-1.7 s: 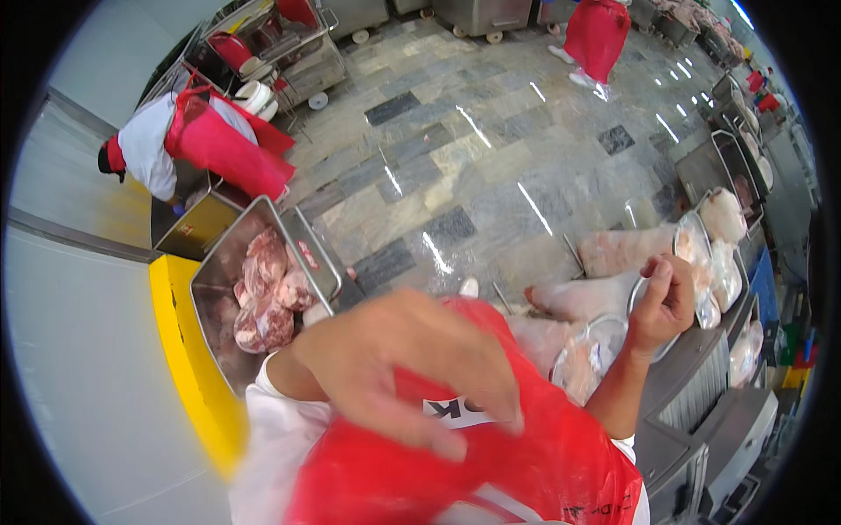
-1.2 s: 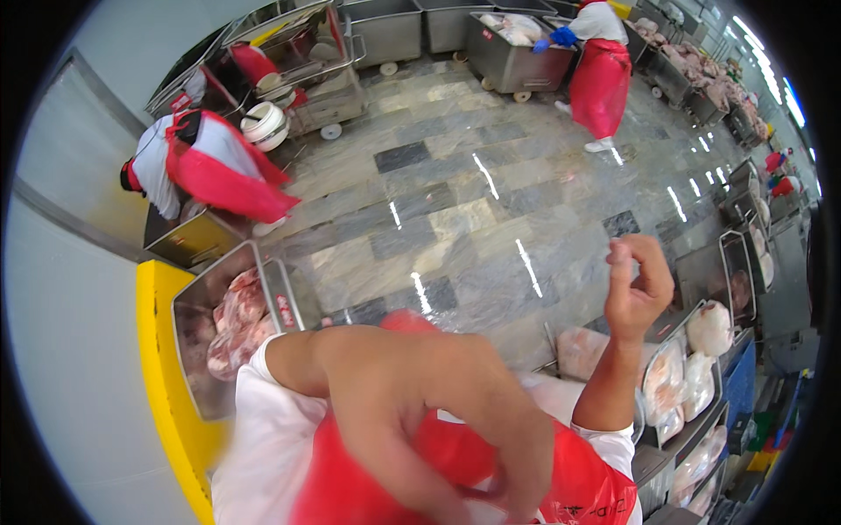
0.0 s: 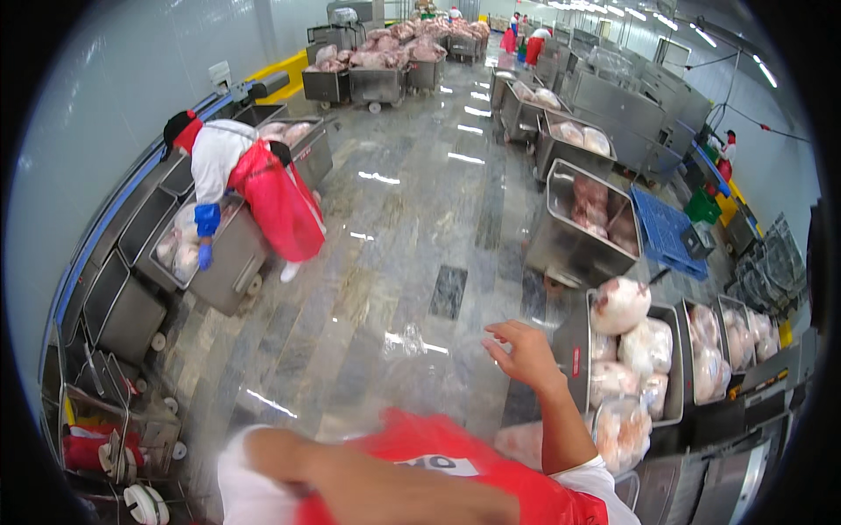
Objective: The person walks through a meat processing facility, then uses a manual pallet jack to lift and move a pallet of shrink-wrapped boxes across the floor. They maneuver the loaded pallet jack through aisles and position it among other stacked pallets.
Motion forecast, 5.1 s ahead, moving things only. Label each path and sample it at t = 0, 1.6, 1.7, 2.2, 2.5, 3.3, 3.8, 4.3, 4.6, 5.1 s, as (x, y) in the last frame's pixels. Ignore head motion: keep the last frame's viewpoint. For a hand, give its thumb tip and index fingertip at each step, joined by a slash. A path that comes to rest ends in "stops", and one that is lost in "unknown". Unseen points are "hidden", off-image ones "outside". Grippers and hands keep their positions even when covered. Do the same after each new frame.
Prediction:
left hand: outside (443, 45)/(446, 43) (441, 46)/(445, 44) (435, 18)/(442, 22) (448, 39)/(450, 40) (402, 99)/(400, 103) (419, 84)/(416, 87) (414, 92)/(411, 93) (438, 61)/(437, 64) (437, 64)/(435, 66)
right hand: (489, 344)/(490, 330) (485, 158)/(486, 163) (486, 161)/(486, 166) (496, 188)/(496, 192) (491, 160)/(493, 164) (483, 126)/(484, 128) (488, 103)/(489, 106) (488, 86)/(488, 88) (485, 85)/(486, 87) (487, 69)/(488, 72)

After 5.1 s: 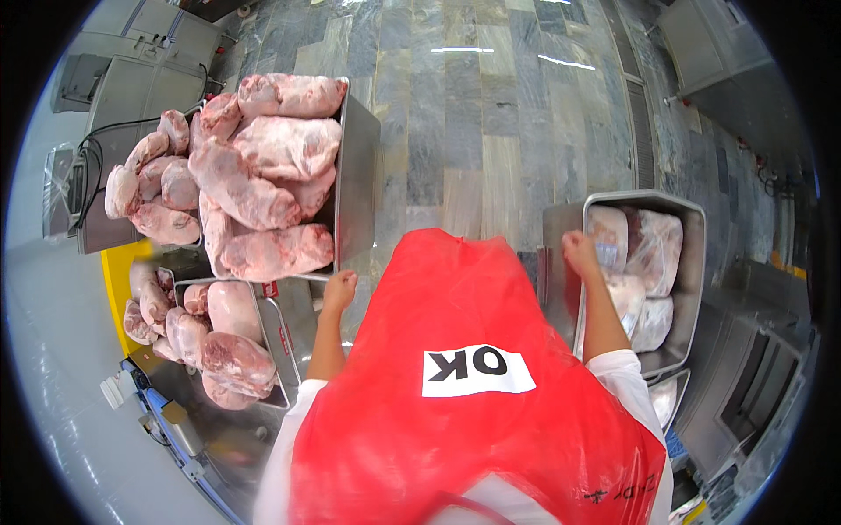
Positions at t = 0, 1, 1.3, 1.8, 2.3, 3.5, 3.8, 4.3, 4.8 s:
left hand: (356, 274)/(352, 271) (396, 42)/(389, 50) (372, 48)/(373, 55) outside outside outside outside unknown
right hand: (564, 238)/(564, 240) (567, 106)/(570, 114) outside/(567, 1) outside outside outside outside outside unknown

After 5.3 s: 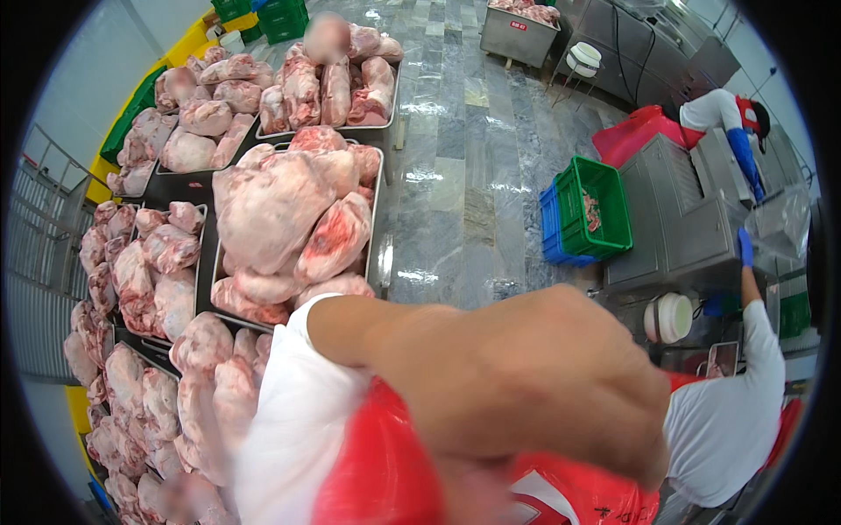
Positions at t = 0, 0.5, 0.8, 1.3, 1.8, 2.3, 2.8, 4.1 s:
left hand: outside/(644, 443) (599, 43)/(597, 30) outside outside outside outside outside outside
right hand: (548, 358)/(546, 362) (551, 296)/(552, 302) (551, 148)/(551, 153) (537, 160)/(540, 167) (520, 111)/(523, 117) (488, 37)/(490, 40) (481, 46)/(481, 49) outside

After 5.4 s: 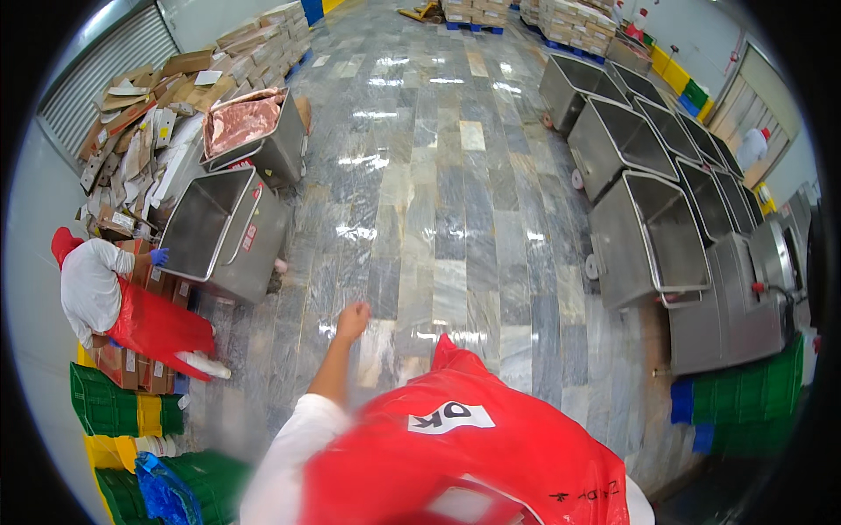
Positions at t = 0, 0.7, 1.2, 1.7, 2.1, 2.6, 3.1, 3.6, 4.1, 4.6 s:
left hand: (367, 308)/(366, 311) (338, 279)/(337, 289) (340, 139)/(340, 145) (327, 168)/(328, 173) (338, 108)/(333, 113) (355, 71)/(353, 77) (358, 76)/(357, 80) (374, 28)/(374, 32) (374, 40)/(372, 42) (382, 30)/(381, 32)
right hand: (529, 419)/(530, 426) (494, 213)/(496, 219) (472, 223)/(475, 230) (454, 97)/(455, 102) (449, 109)/(451, 110) (445, 88)/(448, 90) (443, 43)/(444, 46) (438, 44)/(440, 47) (450, 29)/(451, 31) (445, 27)/(447, 28)

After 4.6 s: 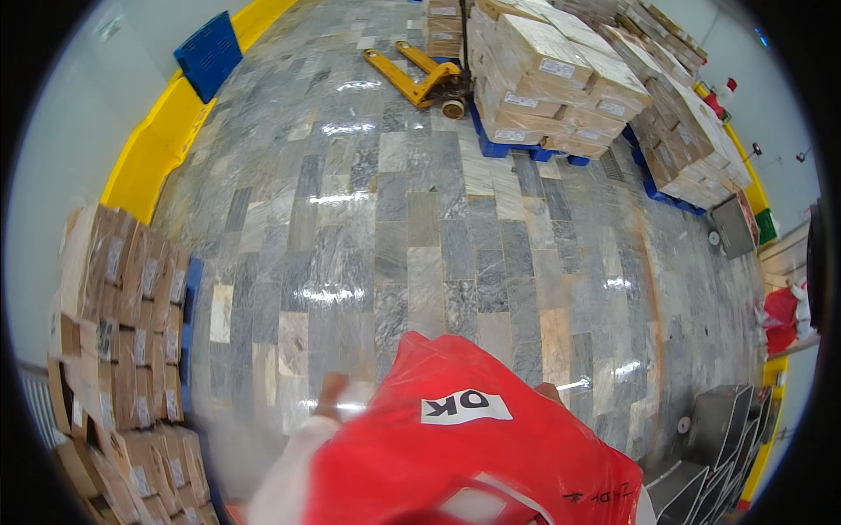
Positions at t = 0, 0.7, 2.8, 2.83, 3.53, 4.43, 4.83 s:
yellow manual pallet jack: (435, 81) (435, 81) (433, 75) (431, 75) (394, 78) (366, 69) (362, 58)
left hand: (346, 374)/(346, 382) (349, 259)/(348, 269) outside outside outside outside outside
right hand: (533, 400)/(535, 400) (530, 246)/(532, 249) outside outside outside outside outside

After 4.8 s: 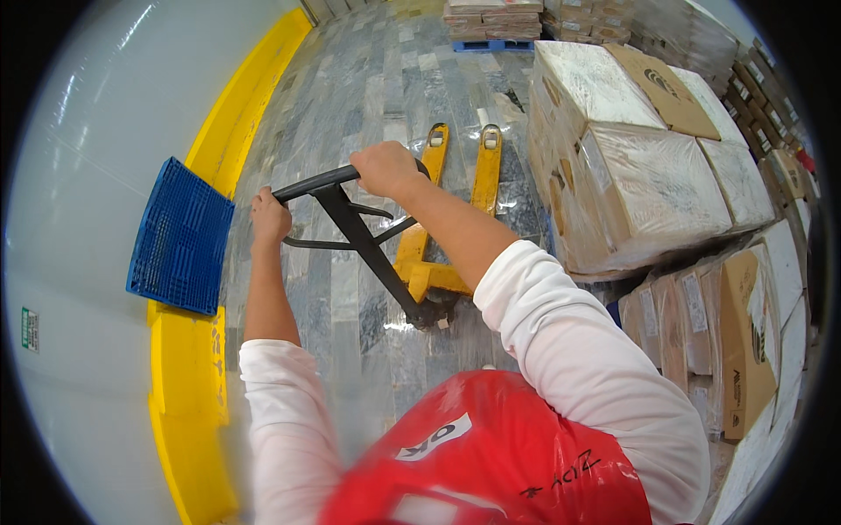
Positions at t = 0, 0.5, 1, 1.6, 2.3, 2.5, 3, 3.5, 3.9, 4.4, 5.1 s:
yellow manual pallet jack: (431, 273) (408, 184) (421, 115) (454, 61) (479, 21) (489, 19) (501, 10) (498, 4) (492, 0) outside outside
left hand: (284, 202)/(269, 188) (318, 109)/(309, 97) (351, 55)/(345, 46) (399, 17)/(396, 9) outside outside outside outside outside outside outside
right hand: (366, 181)/(368, 170) (382, 92)/(385, 87) (406, 40)/(407, 41) (442, 7)/(442, 7) outside outside outside outside outside outside outside

